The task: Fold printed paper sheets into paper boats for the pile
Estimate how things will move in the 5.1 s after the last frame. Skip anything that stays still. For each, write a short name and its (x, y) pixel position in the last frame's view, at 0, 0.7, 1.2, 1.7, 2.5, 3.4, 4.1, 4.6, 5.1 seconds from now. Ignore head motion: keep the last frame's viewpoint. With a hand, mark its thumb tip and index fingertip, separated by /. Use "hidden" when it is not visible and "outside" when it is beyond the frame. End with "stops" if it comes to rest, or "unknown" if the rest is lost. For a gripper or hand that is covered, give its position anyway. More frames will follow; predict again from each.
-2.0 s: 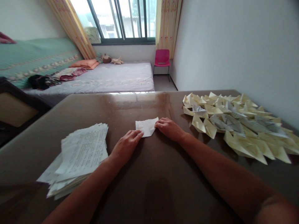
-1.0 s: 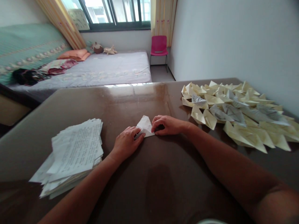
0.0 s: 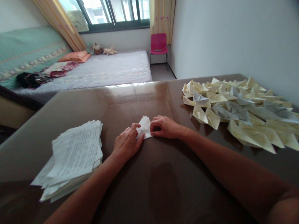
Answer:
folded white printed paper: (145, 128) (144, 125) (145, 127) (145, 128) (144, 129) (151, 131) (147, 127) stops
left hand: (142, 134)/(140, 128) (145, 141)/(151, 134) (140, 142)/(148, 133) (140, 139)/(144, 131) (141, 137)/(142, 125) (145, 142)/(145, 134) (145, 139)/(146, 131) stops
right hand: (152, 134)/(153, 133) (152, 134)/(153, 134) (156, 144)/(153, 142) (151, 127)/(149, 123) (146, 127)/(148, 124) (142, 130)/(138, 127) (152, 136)/(148, 127) (155, 132)/(156, 132) (154, 131)/(155, 132)

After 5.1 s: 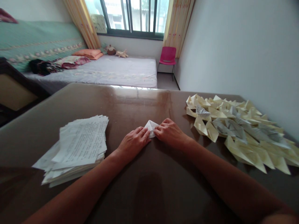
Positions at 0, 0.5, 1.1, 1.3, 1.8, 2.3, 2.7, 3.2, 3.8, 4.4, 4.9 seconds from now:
right hand: (157, 135)/(158, 135) (157, 135)/(158, 136) (163, 131)/(164, 132) (163, 135)/(163, 134) (163, 132)/(162, 132) (166, 130)/(163, 130) (163, 127)/(158, 127) (163, 126)/(159, 124) (164, 128)/(159, 129) (165, 127)/(160, 126) (165, 127)/(160, 126)

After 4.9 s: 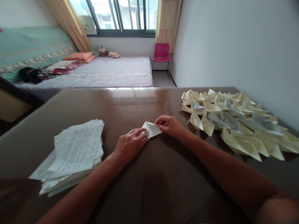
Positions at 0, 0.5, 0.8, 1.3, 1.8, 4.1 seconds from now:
left hand: (147, 139)/(147, 138) (146, 139)/(146, 138) (144, 137)/(145, 136) (144, 138)/(144, 136) (139, 133)/(140, 133) (136, 141)/(140, 135)
right hand: (161, 126)/(155, 126) (160, 131)/(153, 130) (153, 143)/(149, 131) (154, 135)/(152, 133) (157, 130)/(156, 131) (165, 135)/(161, 131)

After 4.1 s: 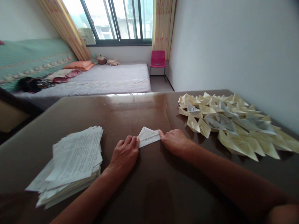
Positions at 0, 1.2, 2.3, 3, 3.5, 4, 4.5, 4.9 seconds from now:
folded white printed paper: (148, 136) (147, 138) (144, 130) (147, 133) (146, 132) (147, 133) (146, 131) (148, 132)
left hand: (135, 146)/(139, 140) (135, 146)/(137, 147) (139, 141)/(144, 135) (136, 134)/(138, 133) (135, 134)/(137, 129) (139, 139)/(145, 133) (141, 145)/(147, 136) (140, 144)/(147, 136)
right hand: (163, 139)/(160, 135) (152, 139)/(156, 135) (151, 136)/(149, 134) (158, 132)/(159, 134) (158, 133)/(160, 135) (158, 134)/(161, 135) (154, 142)/(150, 137) (159, 132)/(161, 129)

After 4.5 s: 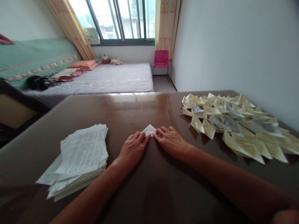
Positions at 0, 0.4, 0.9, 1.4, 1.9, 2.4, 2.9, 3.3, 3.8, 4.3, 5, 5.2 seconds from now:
folded white printed paper: (149, 130) (152, 131) (152, 132) (150, 134) (148, 136) (149, 137) (149, 136) (149, 137) (149, 136) (147, 138) (146, 143) (147, 141)
left hand: (145, 144)/(151, 135) (143, 143)/(151, 135) (144, 140)/(149, 133) (148, 141)/(150, 132) (147, 146)/(152, 139) (149, 143)/(153, 137) (151, 143)/(154, 137) (146, 138)/(149, 128) (148, 143)/(154, 138) (147, 140)/(147, 129) (150, 139)/(150, 136) (148, 138)/(150, 132)
right hand: (158, 141)/(154, 136) (163, 131)/(165, 129) (161, 134)/(160, 134) (160, 135)/(159, 136) (158, 143)/(159, 134) (159, 138)/(154, 137) (160, 139)/(154, 138) (155, 133)/(158, 134) (156, 135)/(155, 135) (156, 140)/(156, 139) (155, 137)/(152, 135) (155, 137)/(154, 134)

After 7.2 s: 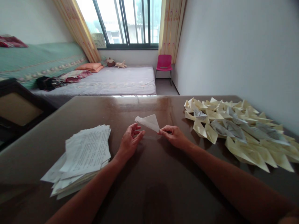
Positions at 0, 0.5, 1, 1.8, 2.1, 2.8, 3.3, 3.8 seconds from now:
folded white printed paper: (149, 123) (157, 141) (162, 148) (163, 148) (162, 148) (163, 152) stops
left hand: (144, 131)/(139, 125) (150, 137)/(150, 140) (155, 146)/(152, 136) (152, 141)/(149, 136) (152, 141)/(148, 138) (152, 140)/(150, 141) (152, 141)/(147, 137) (152, 142)/(150, 143)
right hand: (160, 132)/(158, 135) (161, 130)/(158, 129) (155, 141)/(152, 140) (155, 138)/(154, 138) (155, 139)/(153, 139) (152, 142)/(154, 138) (152, 141)/(150, 139) (152, 141)/(152, 142)

